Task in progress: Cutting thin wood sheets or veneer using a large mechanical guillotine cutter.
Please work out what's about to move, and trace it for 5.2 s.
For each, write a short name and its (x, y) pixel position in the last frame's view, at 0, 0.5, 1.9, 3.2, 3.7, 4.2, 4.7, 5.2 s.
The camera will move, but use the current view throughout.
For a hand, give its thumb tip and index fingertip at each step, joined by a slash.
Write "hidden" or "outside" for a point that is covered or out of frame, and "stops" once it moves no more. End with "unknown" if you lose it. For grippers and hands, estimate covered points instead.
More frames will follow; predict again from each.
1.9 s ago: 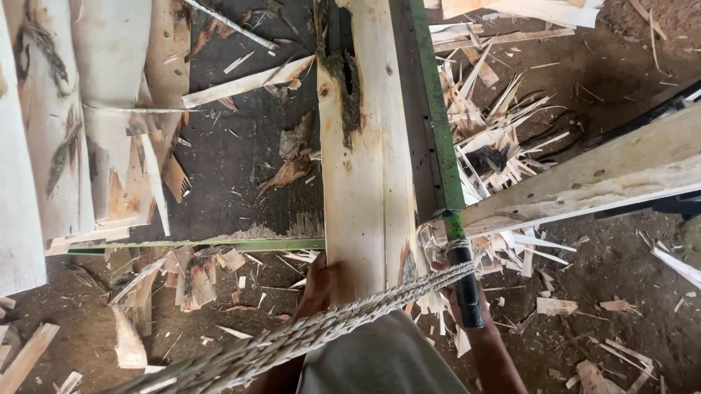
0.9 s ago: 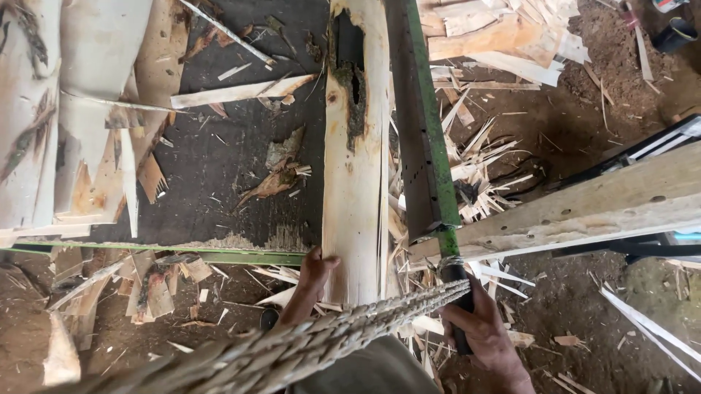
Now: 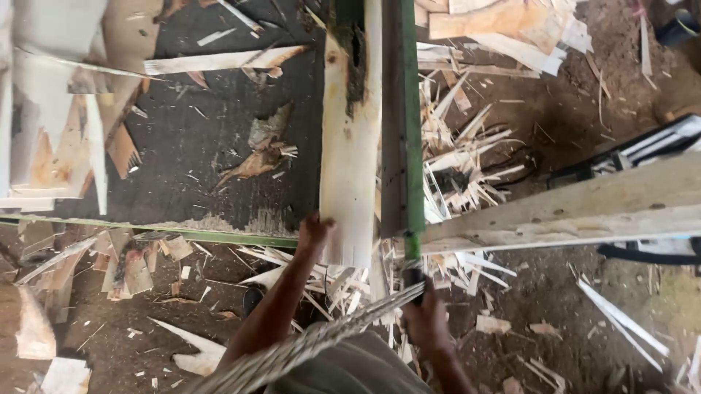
green guillotine blade arm with black handle: (409, 137) (412, 141) (423, 150) (427, 145) (427, 146) (436, 155) (435, 158) (422, 155)
pale veneer sheet with dark knot: (350, 131) (337, 125) (333, 142) (334, 158) (313, 177) (298, 207) (338, 191) (325, 179)
left hand: (329, 226)/(327, 223) (313, 223)/(312, 218) (338, 254)/(323, 240) (229, 300)/(226, 288) (204, 354)/(200, 338) (172, 368)/(170, 348) (202, 205)/(192, 187) (207, 166)/(194, 166)
right hand: (400, 297)/(408, 280) (400, 302)/(408, 285) (412, 298)/(419, 287) (418, 303)/(420, 291) (429, 310)/(420, 303) (446, 320)/(434, 311) (429, 310)/(432, 294) (419, 312)/(427, 283)

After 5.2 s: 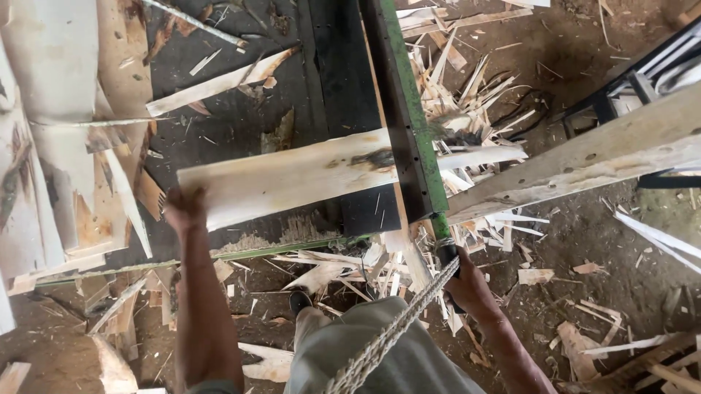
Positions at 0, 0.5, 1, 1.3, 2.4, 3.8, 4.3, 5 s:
green guillotine blade arm with black handle: (413, 123) (422, 126) (425, 123) (430, 106) (421, 128) (423, 127) (423, 122) (405, 128)
pale veneer sheet with dark knot: (323, 170) (310, 169) (322, 163) (321, 165) (351, 186) (355, 206) (352, 177) (355, 144)
left hand: (206, 187)/(193, 191) (190, 171)/(173, 175) (231, 165)/(213, 164) (240, 161)/(219, 160) (322, 248)/(317, 239) (342, 247)/(311, 226) (353, 224)/(323, 202) (354, 188)/(327, 159)
right hand: (444, 279)/(447, 249) (447, 269)/(448, 250) (457, 260)/(456, 249) (482, 254)/(467, 235) (447, 269)/(448, 253) (372, 291)/(370, 274) (476, 256)/(442, 241) (437, 276)/(444, 241)

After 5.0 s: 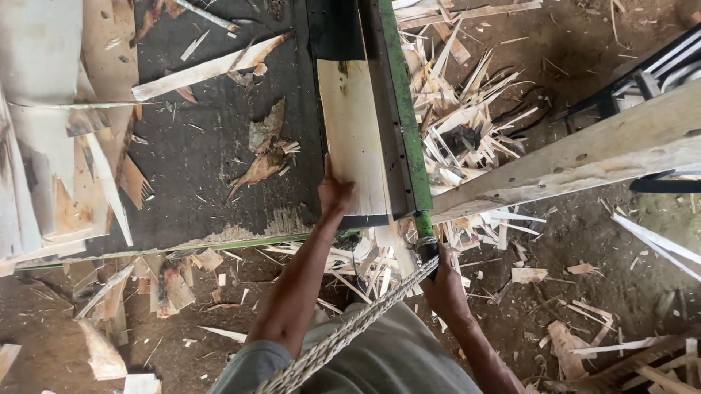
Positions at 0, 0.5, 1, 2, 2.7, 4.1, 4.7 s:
green guillotine blade arm with black handle: (405, 123) (411, 112) (404, 128) (410, 123) (408, 126) (395, 137) (402, 125)
pale veneer sheet with dark knot: (353, 138) (348, 127) (334, 143) (325, 138) (352, 129) (348, 128) (347, 149)
left hand: (350, 184)/(323, 153) (347, 178)/(321, 149) (331, 193)/(303, 165) (318, 193)/(309, 169) (338, 178)/(323, 148) (334, 180)/(321, 152) (331, 200)/(321, 176)
right hand: (430, 277)/(439, 242) (438, 271)/(447, 237) (424, 270)/(434, 247) (431, 279)/(439, 254) (427, 280)/(432, 251) (413, 280)/(418, 263) (431, 278)/(435, 253)

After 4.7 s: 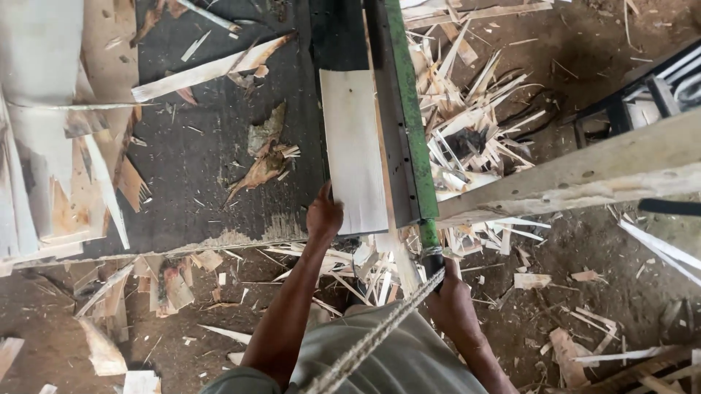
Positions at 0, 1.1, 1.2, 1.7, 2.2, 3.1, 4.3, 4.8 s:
green guillotine blade arm with black handle: (411, 129) (405, 134) (405, 133) (405, 126) (400, 136) (383, 121) (409, 111) (409, 111)
pale veneer sheet with dark knot: (354, 151) (366, 126) (364, 129) (344, 123) (345, 129) (354, 121) (343, 136) (350, 132)
left hand: (335, 203)/(326, 178) (356, 177)/(354, 151) (353, 177)/(353, 151) (348, 181)/(338, 147) (355, 185)/(341, 148) (353, 182)/(346, 149) (346, 189)/(328, 167) (352, 186)/(337, 163)
right hand: (433, 287)/(439, 262) (415, 289)/(424, 264) (413, 288)/(424, 262) (399, 288)/(414, 268) (400, 290)/(415, 270) (407, 288)/(416, 265) (371, 273)/(407, 269) (389, 264)/(393, 263)

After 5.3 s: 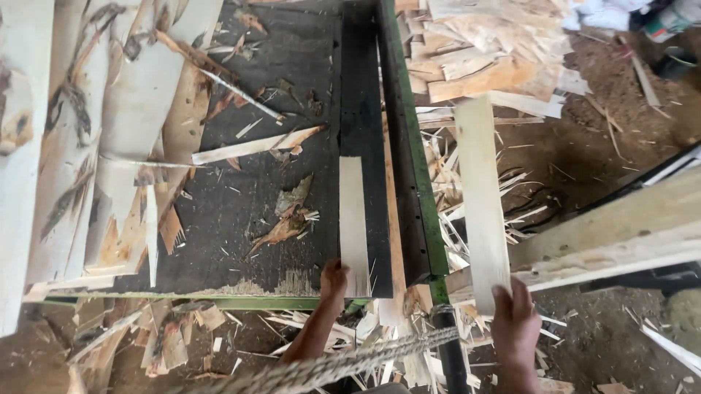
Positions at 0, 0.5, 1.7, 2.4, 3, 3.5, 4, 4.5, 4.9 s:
pale veneer sheet with dark knot: (353, 224) (333, 208) (264, 305) hidden hidden hidden hidden hidden hidden
narrow pale veneer strip: (482, 202) (311, 201) (233, 312) hidden hidden hidden hidden hidden hidden
tapered veneer sheet with ragged edge: (392, 219) (392, 219) (392, 219) (392, 219) (392, 219) (403, 202) (401, 189) (418, 154) (454, 109)
left hand: (348, 266)/(348, 261) (324, 245)/(334, 246) (273, 324)/(276, 323) (234, 356)/(237, 346) (336, 260)/(326, 243) (345, 259)/(332, 242) (348, 257)/(335, 240) stops
right hand: (496, 286)/(499, 278) (390, 261)/(391, 241) (337, 332)/(324, 313) (299, 363)/(294, 348) (381, 356)/(391, 347) (400, 313)/(411, 308) (394, 286)/(398, 290) (415, 255)/(417, 258) (469, 176)/(475, 177)

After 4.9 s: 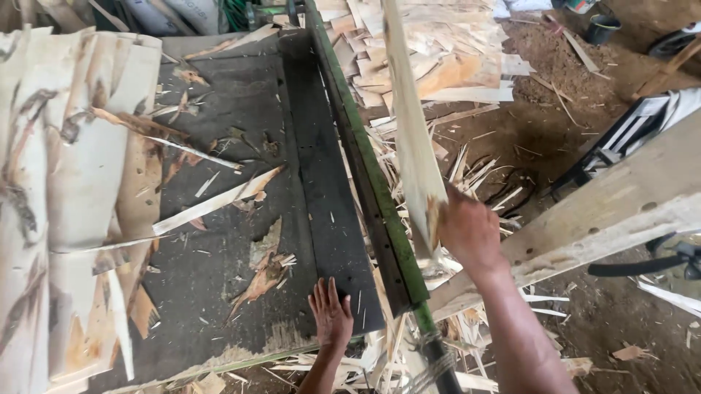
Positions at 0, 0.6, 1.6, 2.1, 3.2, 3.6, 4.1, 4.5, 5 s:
green guillotine blade arm with black handle: (380, 213) (380, 213) (404, 206) (406, 202) (404, 198) stops
tapered veneer sheet with ragged edge: (413, 137) (278, 217) (319, 203) (311, 239) (311, 266) (302, 281) (321, 271) (315, 269) (312, 271)
left hand: (346, 294)/(329, 278) (287, 274)/(301, 267) (313, 255)/(303, 243) (303, 310)/(296, 287) (307, 351)/(282, 333) (308, 388)/(300, 370) (332, 351)/(308, 337) (335, 346)/(311, 331) (345, 355)/(319, 341)
right hand: (446, 201)/(454, 199) (339, 313)/(328, 283) (461, 378)/(447, 341) (450, 372)/(451, 337) (451, 375)/(450, 338) (456, 372)/(450, 342) (451, 380)/(448, 352) (446, 375)/(446, 346) (448, 371)/(454, 343)

